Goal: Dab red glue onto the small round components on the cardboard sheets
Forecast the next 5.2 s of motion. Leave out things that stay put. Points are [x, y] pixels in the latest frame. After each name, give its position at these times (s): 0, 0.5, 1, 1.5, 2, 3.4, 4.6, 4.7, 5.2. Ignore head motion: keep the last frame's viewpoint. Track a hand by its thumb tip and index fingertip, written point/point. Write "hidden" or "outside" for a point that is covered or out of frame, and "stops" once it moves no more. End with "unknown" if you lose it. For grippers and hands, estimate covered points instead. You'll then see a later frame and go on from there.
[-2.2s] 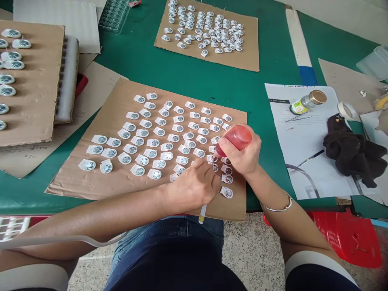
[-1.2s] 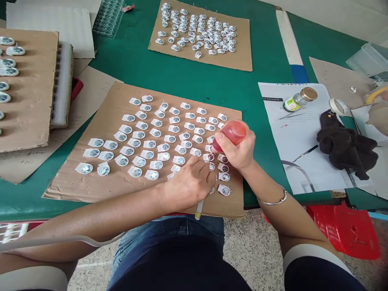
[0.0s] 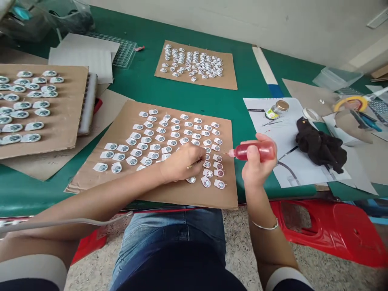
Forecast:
red glue squeeze bottle: [253, 151] [237, 157] [232, 156] [232, 158] [233, 159] [229, 160] [247, 121] stops
thin metal tool with yellow end: [196, 162] [191, 167] [190, 167] [191, 168] [191, 166] [188, 159] [195, 157] [192, 158] [191, 160]
left hand: [200, 161]/[202, 166] [198, 162]/[201, 167] [199, 161]/[200, 167] [198, 162]/[200, 167] [199, 162]/[200, 167] [197, 159]/[201, 162] [203, 153]/[206, 154] stops
right hand: [246, 146]/[253, 137] [228, 153]/[233, 153] [223, 153]/[230, 152] [222, 156]/[229, 154] [222, 157]/[229, 155] [219, 158]/[225, 154] [245, 112]/[239, 116] [248, 111]/[241, 118] [247, 113]/[242, 122]

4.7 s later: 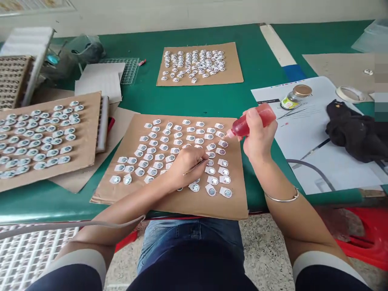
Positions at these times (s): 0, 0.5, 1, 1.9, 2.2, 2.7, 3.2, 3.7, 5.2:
red glue squeeze bottle: [252, 120] [253, 124] [235, 130] [223, 136] [223, 136] [224, 133] [225, 134] [224, 134] [239, 158]
thin metal tool with yellow end: [195, 167] [195, 168] [199, 176] [203, 189] [203, 189] [203, 189] [202, 187] [200, 178] [193, 165]
left hand: [206, 160]/[210, 161] [204, 161]/[208, 163] [205, 164]/[207, 169] [208, 166]/[206, 174] [208, 167]/[207, 174] [207, 166]/[207, 174] [207, 166]/[206, 173] [206, 164]/[207, 169] [201, 160]/[207, 163]
right hand: [252, 112]/[245, 119] [250, 114]/[246, 124] [221, 128]/[229, 130] [209, 137]/[219, 137] [210, 137]/[219, 136] [211, 134]/[220, 134] [211, 134]/[221, 132] [210, 137]/[221, 133] [227, 157]/[238, 152]

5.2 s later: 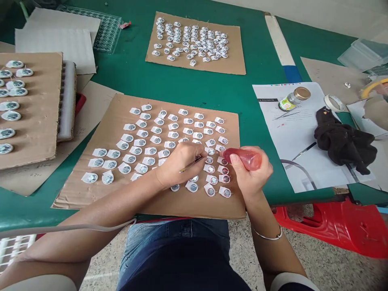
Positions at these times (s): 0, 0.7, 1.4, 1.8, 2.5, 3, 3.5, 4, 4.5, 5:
red glue squeeze bottle: [243, 158] [242, 160] [241, 161] [239, 160] [255, 156] [261, 108] [266, 111] [251, 117] [231, 126] [230, 125]
thin metal tool with yellow end: [192, 164] [193, 162] [191, 161] [190, 157] [189, 156] [194, 149] [195, 152] [203, 163] [207, 178] [207, 178]
left hand: [201, 159]/[207, 162] [201, 159]/[206, 161] [201, 158]/[207, 160] [202, 155]/[207, 158] [202, 154]/[206, 157] [205, 145]/[209, 146] [207, 147]/[210, 149] [207, 152]/[210, 157] [209, 154]/[209, 162] [209, 154]/[209, 162]
right hand: [230, 156]/[243, 152] [230, 158]/[243, 154] [229, 159]/[242, 154] [227, 159]/[238, 154] [251, 152]/[256, 148] [266, 95]/[255, 99] [267, 100]/[259, 105] [242, 110]/[245, 114] [216, 125]/[226, 123] [216, 124]/[226, 123]

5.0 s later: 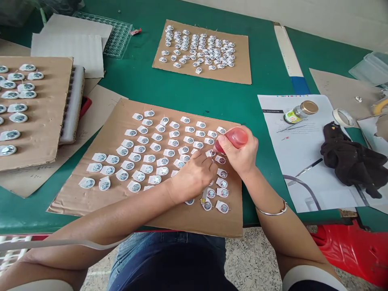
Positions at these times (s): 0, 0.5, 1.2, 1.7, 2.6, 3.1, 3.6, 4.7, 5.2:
red glue squeeze bottle: [232, 139] [235, 137] [245, 138] [239, 139] [237, 140] [237, 140] [236, 140] stops
thin metal tool with yellow end: [205, 192] [205, 191] [203, 189] [203, 188] [199, 180] [199, 176] [195, 169] [193, 162] [192, 162]
left hand: [208, 167]/[208, 175] [207, 166]/[208, 174] [207, 166]/[207, 173] [207, 166]/[207, 174] [205, 166]/[207, 171] [205, 164]/[209, 169] [205, 161]/[208, 164] stops
right hand: [217, 137]/[227, 136] [221, 134]/[231, 133] [232, 134]/[240, 134] [224, 135]/[235, 135] [221, 138]/[233, 138] [221, 138]/[232, 138] [220, 139]/[231, 139] [219, 140]/[229, 139] [224, 139]/[232, 138]

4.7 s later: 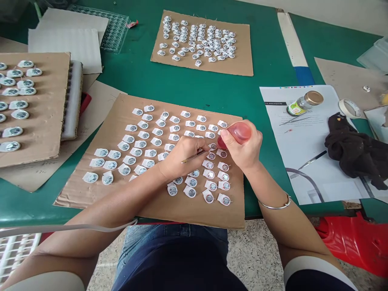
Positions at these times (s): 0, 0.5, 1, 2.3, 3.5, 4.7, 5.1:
red glue squeeze bottle: [235, 133] [235, 133] [268, 118] [255, 106] [228, 117] [231, 115] [232, 115]
thin metal tool with yellow end: [193, 156] [193, 155] [173, 136] [199, 139] [208, 172] [208, 171] [206, 165]
left hand: [204, 153]/[210, 155] [204, 152]/[210, 154] [201, 138]/[200, 138] [206, 138]/[206, 143] [207, 148]/[210, 152] [207, 149]/[210, 151] [204, 148]/[213, 149]
right hand: [220, 132]/[230, 131] [225, 130]/[233, 130] [277, 98]/[267, 108] [258, 92]/[250, 104] [215, 115]/[225, 115] [218, 112]/[228, 113] [217, 113]/[228, 113]

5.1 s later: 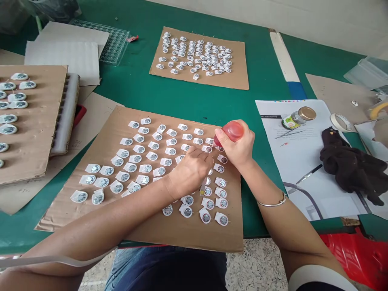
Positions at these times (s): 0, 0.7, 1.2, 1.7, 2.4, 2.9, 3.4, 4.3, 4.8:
red glue squeeze bottle: [230, 133] [252, 126] [244, 148] [240, 148] [237, 150] [237, 151] [237, 150] [234, 150] [255, 143]
thin metal tool with yellow end: [204, 183] [195, 163] [193, 161] [194, 162] [193, 162] [192, 159] [191, 155] stops
left hand: [201, 164]/[211, 164] [202, 158]/[205, 162] [203, 158]/[206, 161] [202, 158]/[207, 158] [203, 158]/[206, 160] [205, 156]/[207, 158] [206, 154]/[206, 157] [201, 153]/[205, 155] [202, 153]/[204, 155]
right hand: [215, 131]/[226, 130] [237, 126]/[246, 119] [235, 144]/[237, 142] [229, 145]/[233, 142] [226, 148]/[230, 145] [225, 149]/[228, 146] [226, 149]/[229, 145] [222, 149]/[225, 146] [257, 135]/[249, 136]

